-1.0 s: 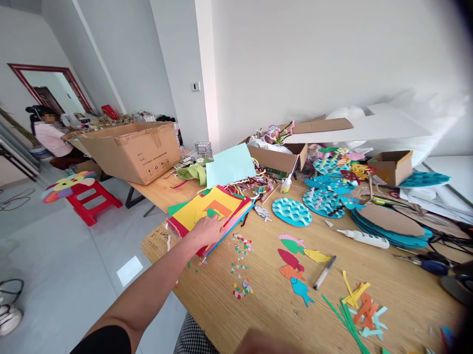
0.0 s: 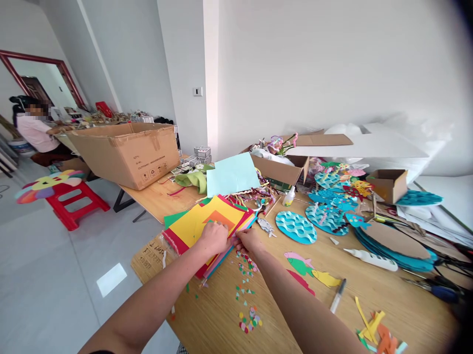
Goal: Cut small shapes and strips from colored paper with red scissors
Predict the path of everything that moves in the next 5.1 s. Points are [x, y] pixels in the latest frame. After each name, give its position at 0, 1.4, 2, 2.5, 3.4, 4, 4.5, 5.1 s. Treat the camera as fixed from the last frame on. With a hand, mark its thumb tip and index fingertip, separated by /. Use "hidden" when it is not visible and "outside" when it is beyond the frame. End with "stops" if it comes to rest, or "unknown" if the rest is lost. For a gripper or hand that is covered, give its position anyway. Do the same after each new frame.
lilac paper sheet: hidden [226, 223] [226, 220] [234, 226] [236, 228] [309, 212] [351, 239] [410, 278]
left hand: [234, 238]/[225, 232] [210, 220]/[208, 225] [204, 214]/[202, 221] [208, 215]/[205, 218] [207, 219]/[206, 225] [220, 235]/[218, 233] [233, 230]/[230, 222] [240, 212]/[235, 206]
right hand: [231, 233]/[231, 234] [230, 229]/[231, 230] [234, 227]/[235, 227] [251, 230]/[251, 230] [256, 228]/[255, 229] [333, 214]/[337, 208] [401, 251]/[399, 245] outside/[471, 295]

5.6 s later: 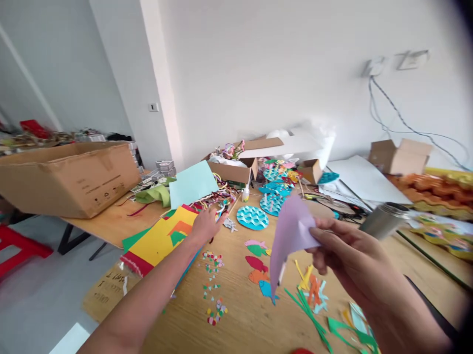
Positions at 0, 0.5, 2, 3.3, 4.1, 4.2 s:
lilac paper sheet: [290, 232] [268, 276] [260, 240] [298, 271] [292, 262] [295, 264]
red scissors: [302, 351] [302, 351] outside [377, 322] [380, 320] [386, 320]
left hand: [227, 215]/[221, 212] [256, 265]/[265, 258] [254, 243]/[251, 235] [301, 282]/[293, 277] [299, 279]/[291, 275] [304, 281]/[295, 279]
right hand: [308, 229]/[307, 228] [307, 253]/[300, 253] [364, 341]/[354, 320] [341, 295]/[346, 285] [343, 293]/[348, 284] [349, 293]/[352, 282]

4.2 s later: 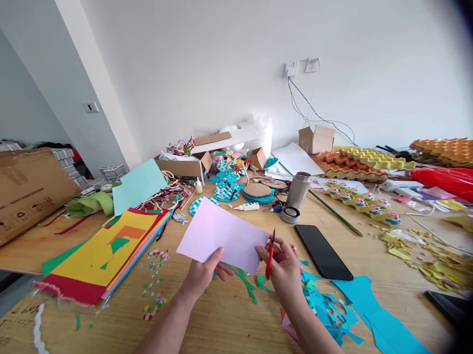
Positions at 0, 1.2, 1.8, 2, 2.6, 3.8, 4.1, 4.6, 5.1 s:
lilac paper sheet: [222, 236] [202, 234] [205, 237] stops
red scissors: [270, 257] [253, 270] [257, 268] stops
left hand: [226, 248]/[225, 250] [219, 241]/[215, 236] [223, 245]/[217, 238] stops
right hand: [257, 247]/[264, 238] [240, 259]/[244, 273] [240, 259]/[246, 272] [242, 257]/[248, 271] [239, 258]/[248, 271] [242, 254]/[247, 270] stops

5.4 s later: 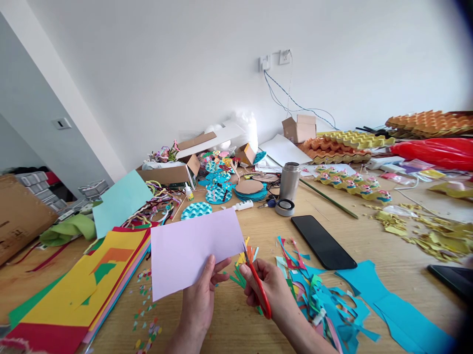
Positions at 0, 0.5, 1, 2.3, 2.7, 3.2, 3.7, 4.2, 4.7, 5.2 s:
lilac paper sheet: [197, 251] [198, 251] [198, 251] [203, 253] stops
left hand: [218, 256]/[210, 250] [219, 256]/[212, 251] [219, 256]/[212, 251] [223, 258]/[218, 255] [224, 259]/[221, 256] [225, 259]/[219, 254] stops
right hand: [235, 266]/[249, 280] [236, 267]/[252, 280] [237, 264]/[250, 280] [240, 261]/[253, 278] [240, 260]/[252, 276] [241, 259]/[253, 276] stops

